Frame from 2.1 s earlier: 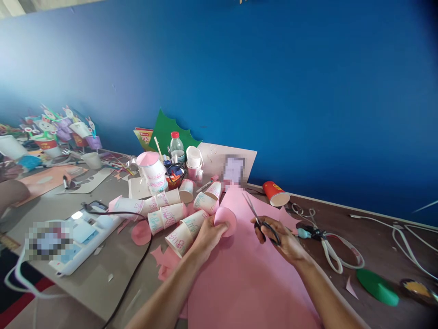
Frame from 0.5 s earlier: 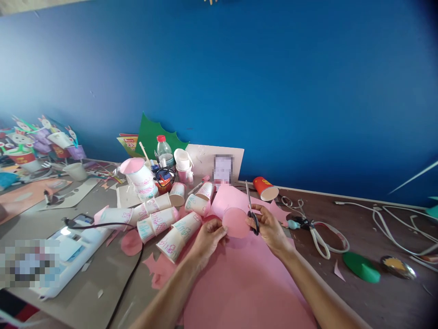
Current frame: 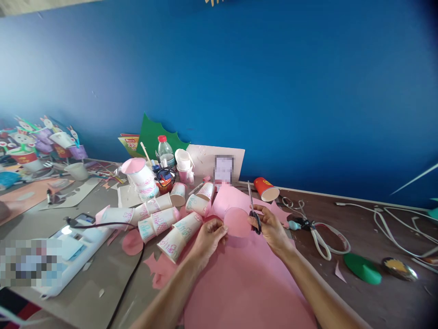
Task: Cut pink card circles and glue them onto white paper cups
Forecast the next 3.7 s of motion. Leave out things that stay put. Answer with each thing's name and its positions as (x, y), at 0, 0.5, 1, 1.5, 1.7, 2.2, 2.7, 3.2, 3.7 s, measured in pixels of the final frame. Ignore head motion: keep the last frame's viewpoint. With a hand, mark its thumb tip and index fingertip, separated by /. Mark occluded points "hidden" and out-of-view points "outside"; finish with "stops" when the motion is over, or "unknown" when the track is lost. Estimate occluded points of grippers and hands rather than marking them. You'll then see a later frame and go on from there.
pink card circle: (237, 222) (239, 224) (236, 230) (229, 220) (229, 220) (231, 228) (221, 220) (216, 218) (222, 222)
black-handled scissors: (255, 215) (255, 213) (251, 217) (249, 217) (247, 220) (248, 220) (247, 219) (241, 226) (242, 226)
left hand: (230, 225)/(226, 233) (224, 217)/(223, 227) (231, 225)/(226, 233) (224, 219)/(220, 225) (226, 221)/(222, 226) (230, 226)/(229, 234) (226, 221)/(223, 222) (221, 218)/(220, 221) (225, 221)/(221, 227)
right hand: (248, 217)/(251, 208) (250, 219)/(251, 209) (246, 222)/(247, 212) (245, 222)/(244, 212) (240, 225)/(242, 213) (241, 226)/(244, 211) (245, 221)/(240, 213) (239, 230)/(235, 222) (239, 231)/(235, 224)

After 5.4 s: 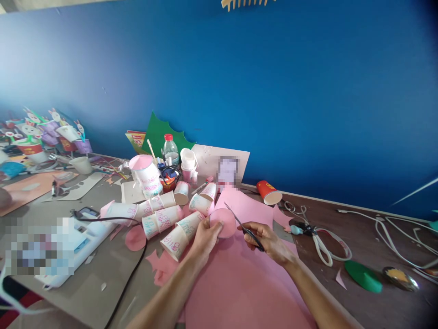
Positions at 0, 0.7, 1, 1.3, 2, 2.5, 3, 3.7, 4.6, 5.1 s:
pink card circle: (223, 223) (223, 225) (223, 224) (225, 222) (219, 215) (219, 215) (220, 216) (219, 216) (227, 222) (233, 229)
black-handled scissors: (245, 229) (247, 232) (249, 224) (249, 222) (241, 228) (240, 229) (239, 230) (242, 227) (249, 223) (249, 223)
left hand: (226, 222)/(220, 229) (223, 225)/(222, 229) (226, 223)/(225, 228) (226, 220)/(226, 227) (224, 219)/(225, 223) (223, 220)/(224, 223) (224, 220)/(225, 225) (223, 220)/(224, 223) (231, 223)/(227, 228) (237, 230)/(238, 232)
right hand: (243, 234)/(238, 232) (245, 237)/(240, 235) (247, 229)/(243, 226) (248, 226)/(242, 219) (237, 233)/(234, 225) (235, 233)/(232, 227) (235, 232)/(231, 228) (238, 230)/(234, 226) (246, 223)/(242, 218) (241, 229)/(246, 213)

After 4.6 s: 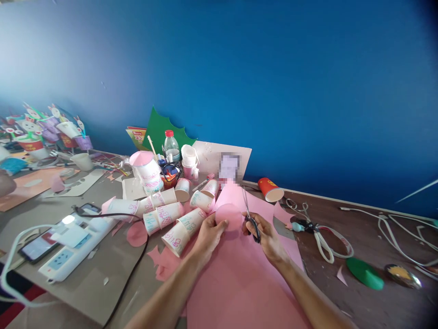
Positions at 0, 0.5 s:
pink card circle: (229, 218) (234, 225)
left hand: (232, 219)/(229, 225) (239, 227)/(240, 228)

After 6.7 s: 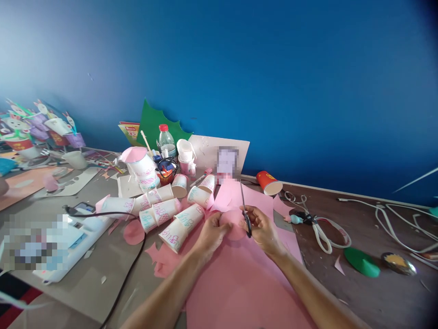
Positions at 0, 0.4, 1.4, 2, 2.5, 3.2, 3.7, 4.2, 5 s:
pink card circle: (233, 224) (236, 226) (219, 208) (209, 202) stops
black-handled scissors: (245, 213) (248, 214) (241, 223) (232, 231) (225, 238) stops
left hand: (236, 223)/(230, 226) (241, 227)/(236, 231) (220, 207)/(219, 209) (210, 203)/(206, 209) (207, 201)/(200, 209) (208, 201)/(203, 207) stops
right hand: (236, 221)/(240, 209) (240, 219)/(243, 208) (236, 228)/(235, 218) (229, 239)/(229, 231) (223, 245)/(223, 236) stops

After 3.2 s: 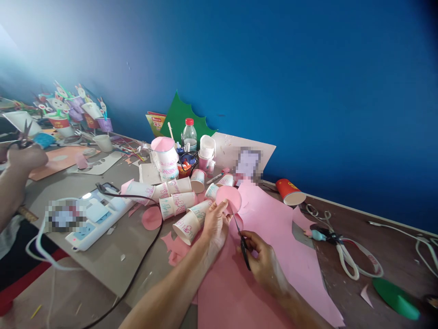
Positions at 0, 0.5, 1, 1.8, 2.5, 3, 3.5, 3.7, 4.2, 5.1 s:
pink card circle: (229, 200) (229, 200) (229, 200) (229, 199) (229, 199) (229, 199) (227, 198) (228, 198) (239, 204) (237, 202)
black-handled scissors: (242, 239) (242, 238) (242, 237) (242, 237) (242, 238) (242, 238) (247, 242) (261, 227) (259, 220) (263, 233)
left hand: (229, 200)/(223, 205) (230, 201)/(223, 206) (229, 200)/(224, 205) (231, 199)/(224, 208) (230, 199)/(223, 203) (230, 200)/(224, 203) (228, 198)/(220, 205) (228, 198)/(223, 203) (238, 203)/(235, 209) (237, 204)/(234, 212)
right hand: (239, 245)/(237, 237) (238, 245)/(237, 237) (239, 245)/(237, 238) (239, 243)/(238, 238) (239, 244)/(238, 238) (239, 244)/(238, 239) (242, 249)/(242, 240) (257, 233)/(254, 225) (262, 228)/(261, 214) (266, 240)/(255, 235)

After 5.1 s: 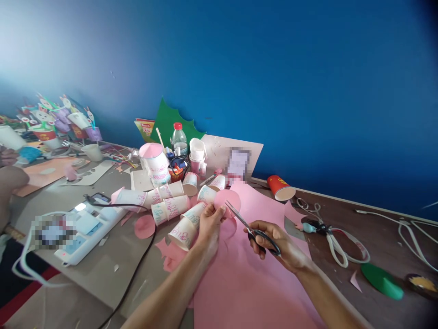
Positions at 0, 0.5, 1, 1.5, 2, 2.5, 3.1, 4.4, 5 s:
pink card circle: (228, 203) (222, 202) (223, 201) (223, 201) (221, 199) (228, 203) (241, 214) (245, 211) (249, 214)
black-handled scissors: (253, 231) (251, 230) (246, 231) (245, 231) (246, 231) (259, 216) (255, 232) stops
left hand: (227, 205)/(225, 212) (223, 203)/(220, 212) (224, 204)/(220, 209) (225, 204)/(221, 209) (223, 203)/(219, 209) (228, 206)/(224, 210) (241, 215)/(236, 220) (240, 216)/(234, 204) (241, 220)/(236, 209)
right hand: (255, 237)/(246, 233) (253, 236)/(247, 235) (246, 236)/(242, 233) (244, 236)/(241, 234) (245, 237)/(243, 235) (265, 225)/(261, 211) (264, 217)/(256, 216) (267, 211)/(261, 202) (254, 220)/(256, 222)

